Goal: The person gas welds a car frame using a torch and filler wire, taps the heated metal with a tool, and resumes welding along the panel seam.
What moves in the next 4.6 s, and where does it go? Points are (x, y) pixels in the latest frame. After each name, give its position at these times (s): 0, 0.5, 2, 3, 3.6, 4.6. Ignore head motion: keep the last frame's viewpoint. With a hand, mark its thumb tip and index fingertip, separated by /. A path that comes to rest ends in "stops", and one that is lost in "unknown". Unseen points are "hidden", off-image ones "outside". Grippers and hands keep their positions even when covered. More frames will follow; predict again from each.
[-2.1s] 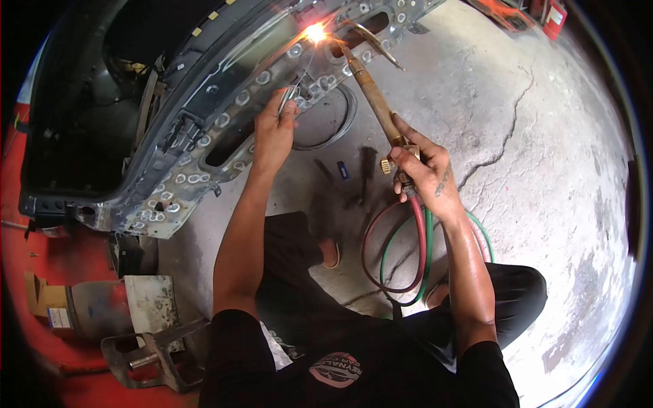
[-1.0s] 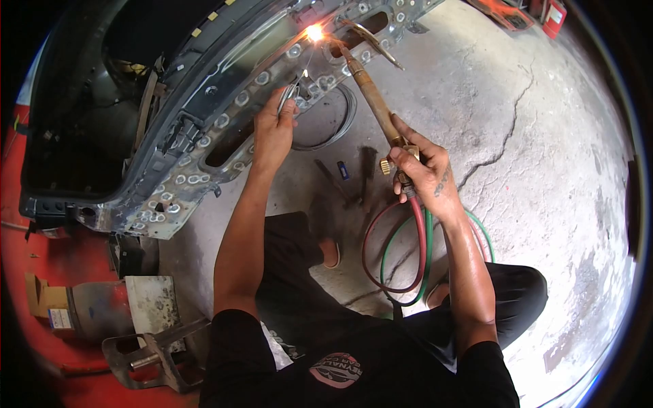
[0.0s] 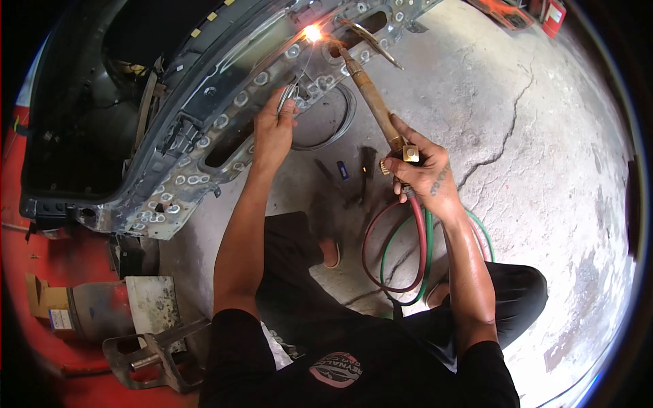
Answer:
brass gas welding torch with hoses: (379, 108) (380, 108) (380, 108) (379, 109) (381, 107) (393, 110)
right hand: (385, 163)/(390, 122) (387, 164)/(391, 122) (386, 162)/(390, 121) (386, 162)/(390, 121) (388, 161)/(392, 122) (399, 160)/(399, 121)

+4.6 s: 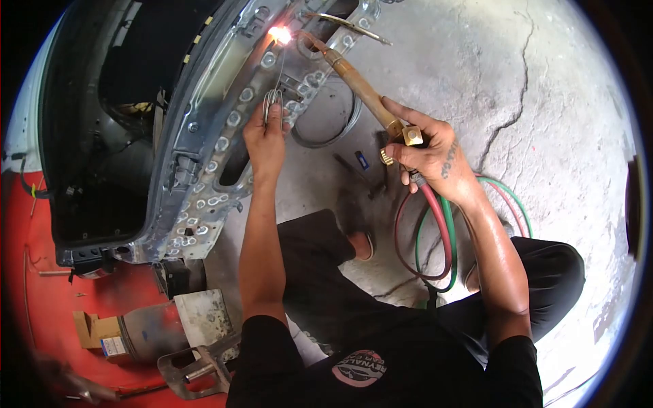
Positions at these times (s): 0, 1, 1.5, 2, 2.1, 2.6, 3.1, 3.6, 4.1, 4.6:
right hand: (388, 151)/(383, 107) (384, 151)/(381, 108) (384, 151)/(381, 107) (388, 138)/(383, 109) stops

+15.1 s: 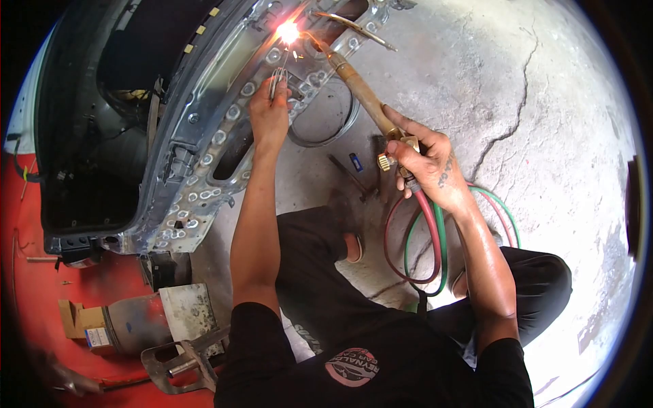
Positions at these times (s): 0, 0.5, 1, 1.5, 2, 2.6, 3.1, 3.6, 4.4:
brass gas welding torch with hoses: (371, 104) (370, 104) (371, 104) (422, 144) (487, 153) (500, 160) (512, 156) (514, 155) (532, 180)
small folded bundle of filler wire: (278, 82) (280, 81) (291, 108) (369, 170) (429, 208) stops
small metal hammer: (348, 174) (348, 174) (348, 174) (348, 174) (342, 165) (348, 170) (307, 73) (289, 59) (372, 157)
left hand: (283, 81)/(285, 79) (284, 81)/(287, 80) (286, 84)/(293, 87) (372, 179)/(363, 166) (361, 189)/(361, 179) (339, 179)/(335, 175) (299, 97)/(295, 70) (283, 82)/(281, 61) (359, 159)/(355, 151)
right hand: (390, 148)/(387, 116) (388, 148)/(385, 116) (390, 150)/(385, 119) (426, 177)/(432, 147) (493, 184)/(500, 167) (511, 197)/(513, 173) (524, 214)/(523, 177) (523, 215)/(523, 177) (537, 214)/(535, 180)

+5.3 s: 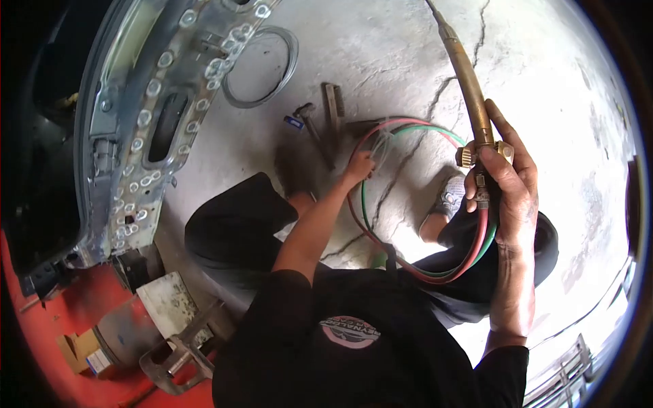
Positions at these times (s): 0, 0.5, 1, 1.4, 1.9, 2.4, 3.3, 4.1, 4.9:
brass gas welding torch with hoses: (472, 95) (457, 74) (455, 82) (473, 86) (468, 73) (497, 80) (481, 94) (472, 100) (454, 80)
small folded bundle of filler wire: (381, 151) (381, 151) (381, 151) (381, 151) (381, 151) (379, 147) (378, 142) (354, 110) (353, 95)
wooden wire brush: (333, 110) (336, 112) (325, 106) (192, 46) (220, 12) (205, 47) (302, 111) stops
left hand: (374, 164)/(375, 158) (342, 133)/(332, 127) (310, 114)/(317, 126) (186, 76)/(170, 71) (206, 51)/(194, 63) (206, 82)/(192, 86) (361, 161)/(364, 142) (337, 138)/(343, 140) (334, 118)/(331, 116)
right hand: (485, 151)/(483, 111) (471, 132)/(477, 103) (469, 144)/(468, 103) (488, 163)/(482, 109) (491, 147)/(481, 96) (518, 159)/(508, 107) (489, 134)/(490, 103) (478, 153)/(478, 111) (466, 128)/(471, 102)

